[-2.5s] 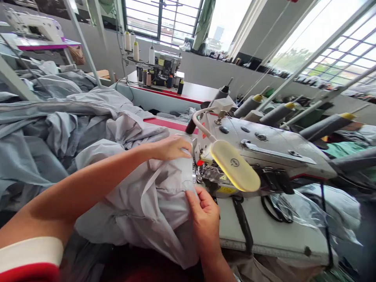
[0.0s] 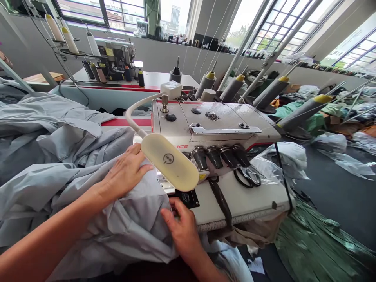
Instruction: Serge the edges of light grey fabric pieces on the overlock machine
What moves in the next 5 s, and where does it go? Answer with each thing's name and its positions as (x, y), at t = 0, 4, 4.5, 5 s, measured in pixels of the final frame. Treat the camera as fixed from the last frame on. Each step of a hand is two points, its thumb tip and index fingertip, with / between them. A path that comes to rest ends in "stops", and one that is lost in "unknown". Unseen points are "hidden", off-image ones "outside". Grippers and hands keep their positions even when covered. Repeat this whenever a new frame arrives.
light grey fabric piece: (120, 219) (116, 188) (108, 162) (121, 191)
left hand: (149, 163)/(151, 164) (93, 240)/(78, 207) (94, 153)/(89, 146) (22, 211)/(40, 191)
right hand: (164, 207)/(164, 209) (138, 235)/(136, 225) (128, 218)/(129, 197) (163, 246)/(156, 218)

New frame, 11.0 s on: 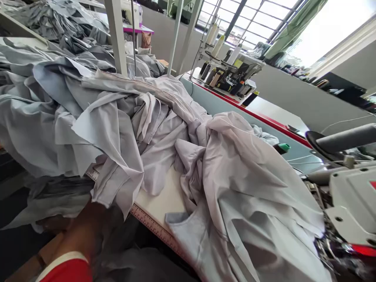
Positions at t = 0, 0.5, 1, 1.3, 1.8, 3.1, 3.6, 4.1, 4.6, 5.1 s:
light grey fabric piece: (141, 265) (141, 265) (141, 265) outside (220, 232) outside outside outside (181, 263) outside

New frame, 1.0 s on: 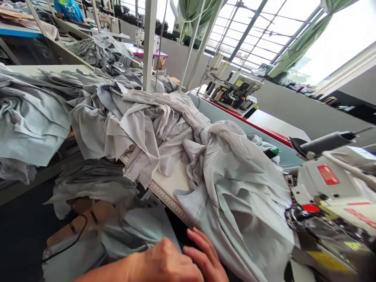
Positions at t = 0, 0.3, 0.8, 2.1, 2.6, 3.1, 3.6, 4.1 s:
light grey fabric piece: (138, 235) outside (218, 213) outside outside (185, 269) (184, 231) (200, 274)
left hand: (194, 281)/outside (198, 273)/(194, 267) (288, 175)/(280, 169) outside outside (237, 269)/(223, 253) (239, 215)/(220, 210) outside
right hand: outside/(188, 279) outside outside outside outside outside outside outside

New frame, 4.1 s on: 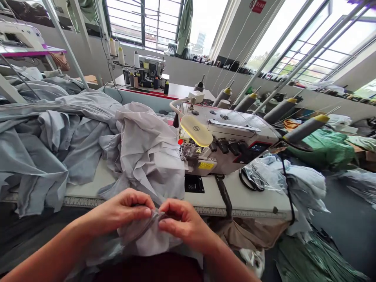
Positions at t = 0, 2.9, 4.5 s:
light grey fabric piece: (150, 235) (167, 183) (170, 180)
right hand: (161, 231)/(161, 221) (182, 185)/(182, 186) (184, 179)/(182, 179)

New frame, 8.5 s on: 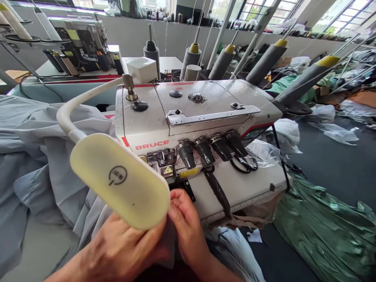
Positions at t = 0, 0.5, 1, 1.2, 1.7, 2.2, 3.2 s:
light grey fabric piece: (100, 223) (149, 225) (146, 232) (150, 230) (141, 225) (63, 224) (125, 233)
left hand: (149, 228)/(157, 215) (133, 219)/(149, 212) (121, 206)/(140, 202) (137, 224)/(157, 215) (128, 218)/(130, 202) (32, 159)/(71, 175) (133, 188)/(127, 181)
right hand: (166, 203)/(166, 201) (164, 208)/(166, 217) (170, 212)/(165, 214) (170, 212)/(167, 217) (163, 209)/(155, 217) (152, 245)/(146, 250) (155, 216)/(156, 216)

